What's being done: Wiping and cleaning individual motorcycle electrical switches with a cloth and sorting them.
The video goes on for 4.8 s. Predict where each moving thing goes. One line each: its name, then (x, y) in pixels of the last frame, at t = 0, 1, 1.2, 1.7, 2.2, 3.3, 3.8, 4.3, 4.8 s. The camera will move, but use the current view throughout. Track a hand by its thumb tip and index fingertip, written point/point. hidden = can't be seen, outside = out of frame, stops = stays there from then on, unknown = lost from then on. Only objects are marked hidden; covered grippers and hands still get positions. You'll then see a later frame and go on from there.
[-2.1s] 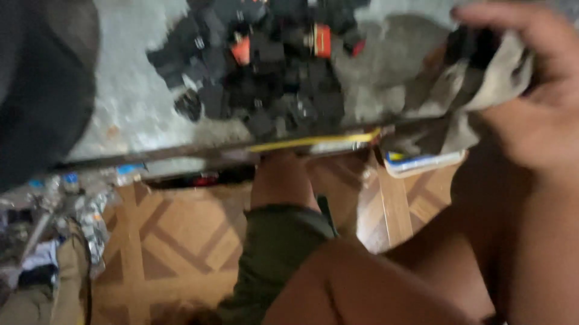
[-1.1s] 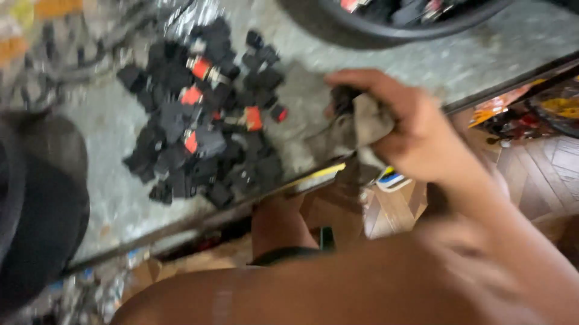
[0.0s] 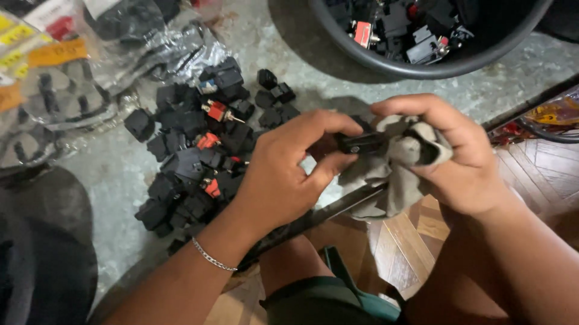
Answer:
grey-beige cloth: (398, 167) (391, 154) (396, 149) (385, 159) (381, 157) (381, 165) (388, 157) (383, 175) (381, 163)
black plastic switch: (362, 143) (341, 117) (350, 122) (355, 126) (353, 132) (350, 142) (345, 139) (353, 157) (347, 142)
left hand: (347, 161)/(353, 132) (336, 152)/(329, 96) (338, 151)/(337, 109) (340, 150)/(345, 111) (340, 145)/(345, 132) (350, 161)/(354, 127) (343, 148)/(331, 109) (343, 152)/(345, 92) (339, 145)/(357, 112)
right hand: (396, 155)/(384, 106) (374, 136)/(371, 76) (389, 138)/(378, 82) (362, 151)/(357, 100) (358, 166)/(354, 99) (353, 173)/(385, 124) (371, 172)/(354, 109) (367, 183)/(347, 134) (365, 165)/(366, 126)

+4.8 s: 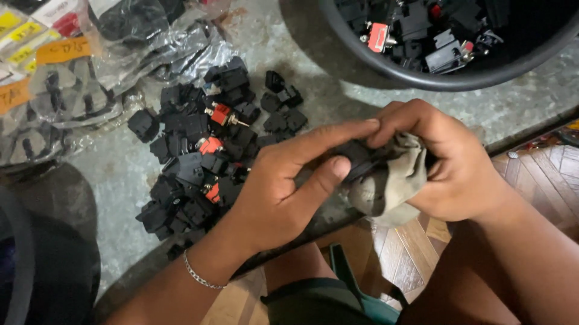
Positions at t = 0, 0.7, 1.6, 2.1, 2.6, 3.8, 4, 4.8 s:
grey-beige cloth: (394, 183) (393, 176) (397, 179) (397, 185) (400, 183) (399, 173) (398, 173) (385, 193)
black plastic switch: (356, 160) (341, 141) (342, 140) (355, 166) (358, 160) (356, 149) (353, 155) (360, 162)
left hand: (348, 167)/(369, 128) (340, 152)/(351, 120) (332, 142)/(344, 105) (352, 180)/(357, 149) (367, 195)/(351, 142) (348, 180)/(357, 131) (343, 180)/(356, 140) (357, 194)/(352, 136)
right hand: (375, 183)/(379, 141) (375, 175)/(374, 130) (377, 177)/(388, 138) (380, 179)/(384, 157) (376, 190)/(370, 141) (385, 181)/(373, 118) (381, 168)/(372, 134) (349, 175)/(364, 134)

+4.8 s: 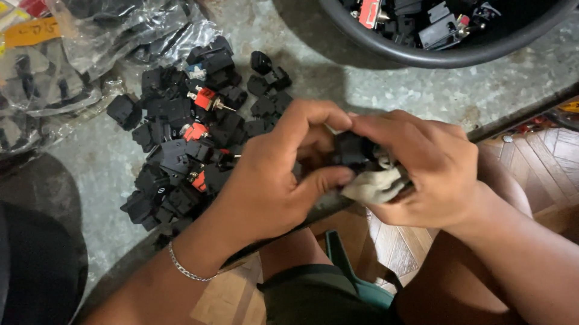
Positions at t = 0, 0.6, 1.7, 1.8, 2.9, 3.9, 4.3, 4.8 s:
grey-beige cloth: (378, 182) (393, 171) (396, 182) (398, 181) (441, 162) (409, 152) (412, 162) (386, 183)
black plastic switch: (353, 151) (352, 140) (351, 157) (353, 159) (394, 102) hidden hidden hidden
black plastic switch: (217, 60) (217, 60) (217, 60) (217, 60) hidden (266, 74) (321, 137) (373, 169)
left hand: (349, 184)/(343, 123) (349, 165)/(355, 115) (350, 184)/(350, 135) (348, 183)/(352, 137) (240, 68)/(203, 18) (283, 90)/(270, 57) (299, 120)/(325, 96) (359, 183)/(353, 165)
right hand: (342, 165)/(356, 121) (365, 168)/(374, 103) (366, 181)/(375, 126) (370, 171)/(379, 135) (403, 149)/(418, 125) (398, 132)/(405, 91) (385, 191)/(399, 113) (345, 178)/(363, 121)

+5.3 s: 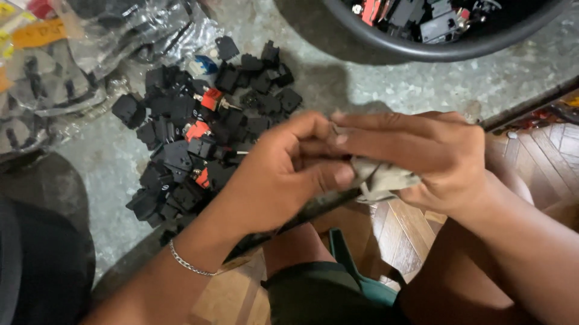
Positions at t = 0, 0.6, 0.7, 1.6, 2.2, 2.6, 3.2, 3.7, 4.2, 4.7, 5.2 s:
grey-beige cloth: (380, 179) (384, 156) (386, 151) (385, 169) (386, 168) (378, 184) (384, 202) (398, 144) (389, 164) (409, 183) (415, 155)
black plastic switch: (361, 142) (349, 123) (350, 126) (354, 145) (358, 140) (363, 171) (357, 177) (338, 131) (349, 153) (359, 180) (361, 145)
left hand: (347, 178)/(336, 157) (337, 148)/(334, 103) (340, 150)/(338, 110) (341, 166)/(351, 127) (344, 151)/(354, 129) (357, 162)/(346, 119) (358, 194)/(358, 114) (344, 167)/(332, 108) (351, 175)/(361, 133) (372, 219)/(358, 160) (349, 159)/(344, 133)
right hand: (350, 165)/(346, 144) (361, 148)/(365, 107) (353, 150)/(365, 90) (357, 168)/(367, 133) (357, 159)/(373, 132) (347, 193)/(354, 148) (344, 194)/(349, 156) (383, 142)/(386, 97) (369, 166)/(374, 136) (368, 187)/(374, 170) (393, 138)/(392, 109)

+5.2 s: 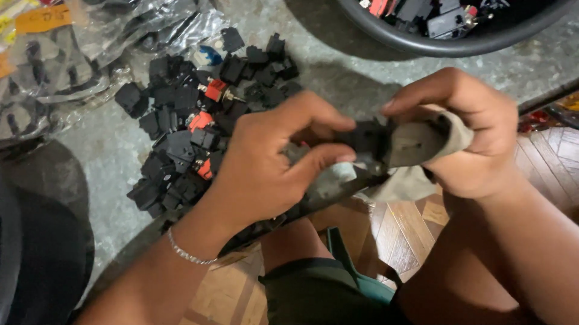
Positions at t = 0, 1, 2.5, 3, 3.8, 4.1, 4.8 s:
grey-beige cloth: (421, 153) (437, 175) (378, 185) (380, 180) (385, 176) (376, 172) (380, 163)
black plastic switch: (366, 143) (419, 151) hidden hidden hidden hidden hidden
small black switch with red button: (308, 136) (308, 136) hidden hidden hidden hidden (343, 127)
left hand: (355, 157)/(350, 130) (295, 111)/(311, 98) (360, 170)/(349, 167) (360, 168)/(353, 164) (360, 173)/(372, 130) (354, 164)/(364, 121) (352, 153)/(359, 116)
right hand: (398, 137)/(399, 107) (446, 166)/(446, 161) (350, 170)/(349, 150) (357, 159)/(350, 149) (357, 165)/(364, 154) (365, 157)/(355, 134) (370, 156)/(381, 135)

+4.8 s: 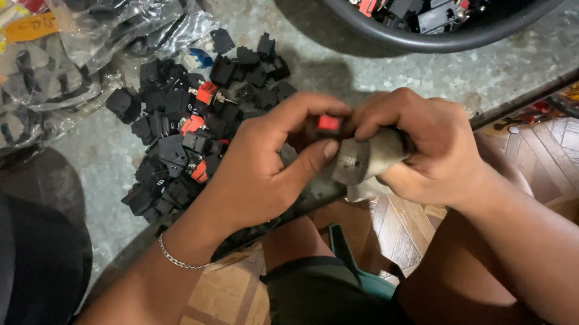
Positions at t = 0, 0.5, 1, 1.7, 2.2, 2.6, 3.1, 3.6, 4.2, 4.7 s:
grey-beige cloth: (369, 161) (370, 162) (368, 163) (370, 169) (380, 180) (376, 171) (383, 160) (376, 157) (372, 171) (372, 169)
small black switch with red button: (328, 125) (336, 134) (329, 124) (332, 145) (341, 163) (344, 151) (345, 147) (349, 151) (343, 160) (343, 145)
left hand: (338, 152)/(345, 114) (340, 154)/(344, 133) (335, 148)/(338, 116) (351, 169)/(326, 154) (356, 195)/(342, 165) (338, 165)/(337, 149) (351, 168)/(339, 142) (346, 170)/(340, 146) (345, 174)/(347, 151) (333, 163)/(343, 139)
right hand: (359, 154)/(369, 132) (339, 149)/(359, 138) (349, 147)/(355, 130) (356, 158)/(352, 143) (348, 176)/(366, 166) (355, 157)/(362, 149) (368, 128)/(392, 88) (376, 127)/(413, 126) (367, 157)/(364, 141) (374, 163)/(376, 145)

